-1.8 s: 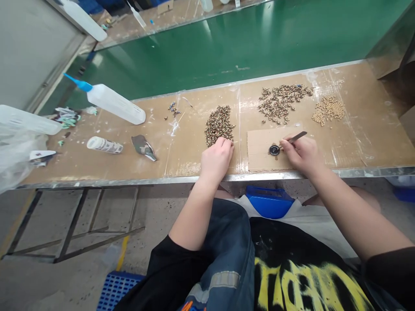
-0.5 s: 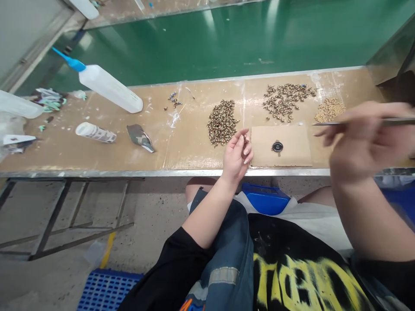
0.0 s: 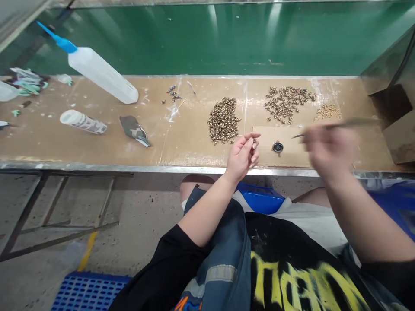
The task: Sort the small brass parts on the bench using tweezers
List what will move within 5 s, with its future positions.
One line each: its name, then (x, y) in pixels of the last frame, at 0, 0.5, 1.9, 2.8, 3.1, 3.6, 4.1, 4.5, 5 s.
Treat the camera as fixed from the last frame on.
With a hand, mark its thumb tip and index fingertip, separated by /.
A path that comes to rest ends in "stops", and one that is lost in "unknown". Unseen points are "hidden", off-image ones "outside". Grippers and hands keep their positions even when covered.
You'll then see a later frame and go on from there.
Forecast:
metal tweezers: (337, 127) (313, 128) (312, 138) (305, 134) (305, 134) (306, 134) (305, 134) (293, 134) (290, 135)
left hand: (256, 138)/(259, 136) (270, 148)/(271, 145) (276, 149)/(273, 148) (276, 149)/(272, 147) (277, 149)/(271, 147) (278, 148)/(272, 147) (278, 148)/(271, 146) (276, 148)/(264, 144) (278, 148)/(262, 144)

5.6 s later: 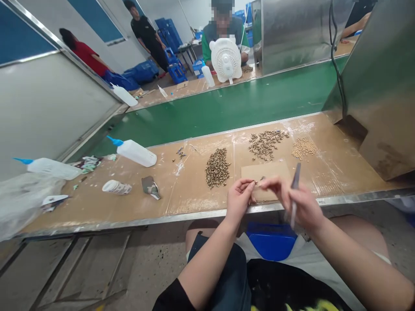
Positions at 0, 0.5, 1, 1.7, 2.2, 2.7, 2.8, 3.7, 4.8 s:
metal tweezers: (294, 192) hidden hidden (325, 150) (319, 151) (321, 149) (320, 149) (319, 151) (283, 160)
small brass part: hidden hidden hidden hidden (234, 179) (250, 160) (246, 160) (252, 160) (262, 163)
left hand: (256, 181)/(253, 182) (252, 156)/(251, 156) (252, 153)/(252, 154) (223, 185)/(224, 185) (232, 183)/(232, 183) (252, 159)/(246, 158) (249, 159)/(246, 159) (251, 161)/(256, 161) (261, 161)/(262, 168)

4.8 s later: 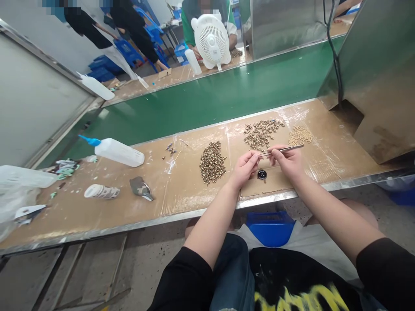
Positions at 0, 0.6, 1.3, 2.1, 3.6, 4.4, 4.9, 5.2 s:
metal tweezers: (282, 150) (284, 152) (279, 158) (276, 161) (283, 144) stops
left hand: (259, 154)/(260, 160) (260, 155)/(263, 160) (256, 152)/(261, 148) (255, 151)/(257, 144) (259, 155)/(257, 154) (254, 152)/(257, 150) (254, 154)/(258, 149) (258, 156)/(262, 151)
right hand: (271, 151)/(267, 152) (270, 152)/(267, 156) (267, 159)/(269, 166) (263, 165)/(267, 172) (278, 139)/(274, 147) (278, 139)/(274, 146) (277, 139)/(273, 146) (274, 141)/(270, 149)

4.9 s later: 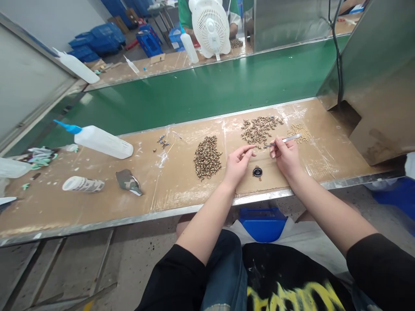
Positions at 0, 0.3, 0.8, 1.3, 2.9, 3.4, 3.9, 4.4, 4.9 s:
metal tweezers: (282, 142) (280, 143) (276, 144) (276, 144) hidden (273, 148) (288, 140) (286, 139) (283, 139)
left hand: (252, 151)/(255, 147) (255, 153)/(259, 148) (259, 157)/(257, 148) (259, 156)/(256, 149) unknown

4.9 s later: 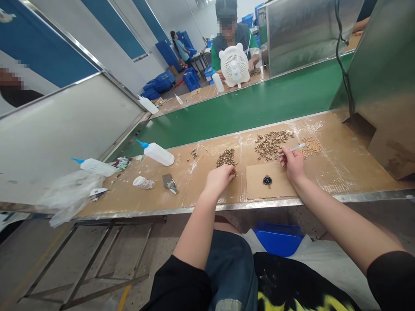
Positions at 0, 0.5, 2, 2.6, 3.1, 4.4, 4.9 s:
metal tweezers: (290, 150) (291, 151) (316, 150) (285, 156) stops
small brass part: hidden hidden (256, 153) (267, 160) (265, 162) (267, 167) (260, 157)
left hand: (233, 176)/(235, 174) (237, 175)/(236, 177) (255, 153)/(256, 154) (267, 158)/(270, 165) (262, 156)/(259, 168) (267, 168)/(268, 174) (260, 157)/(265, 153)
right hand: (282, 146)/(280, 153) (281, 147)/(279, 154) (305, 147)/(306, 153) (274, 155)/(277, 163) (279, 153)/(277, 156) (279, 157)/(275, 163) (280, 152)/(278, 161)

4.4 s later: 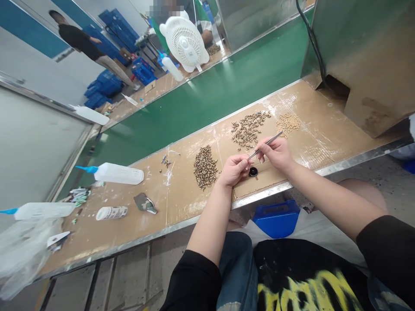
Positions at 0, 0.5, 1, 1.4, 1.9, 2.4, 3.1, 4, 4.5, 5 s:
metal tweezers: (265, 145) (264, 145) (256, 156) (255, 155) (255, 156) (267, 138) (265, 138) stops
small brass part: (248, 159) (239, 149) (237, 148) (239, 146) (241, 147) (251, 151) stops
left hand: (248, 160)/(252, 165) (238, 149)/(243, 143) (236, 147)/(236, 142) (238, 146)/(240, 146) (242, 147)/(243, 144) (251, 152)/(251, 148) (252, 153)/(249, 152) stops
right hand: (257, 146)/(256, 152) (258, 140)/(259, 149) (245, 160)/(257, 167) (245, 160)/(258, 166) (244, 160)/(256, 166) (260, 134)/(262, 143) (259, 132)/(261, 142) (257, 133)/(261, 144) stops

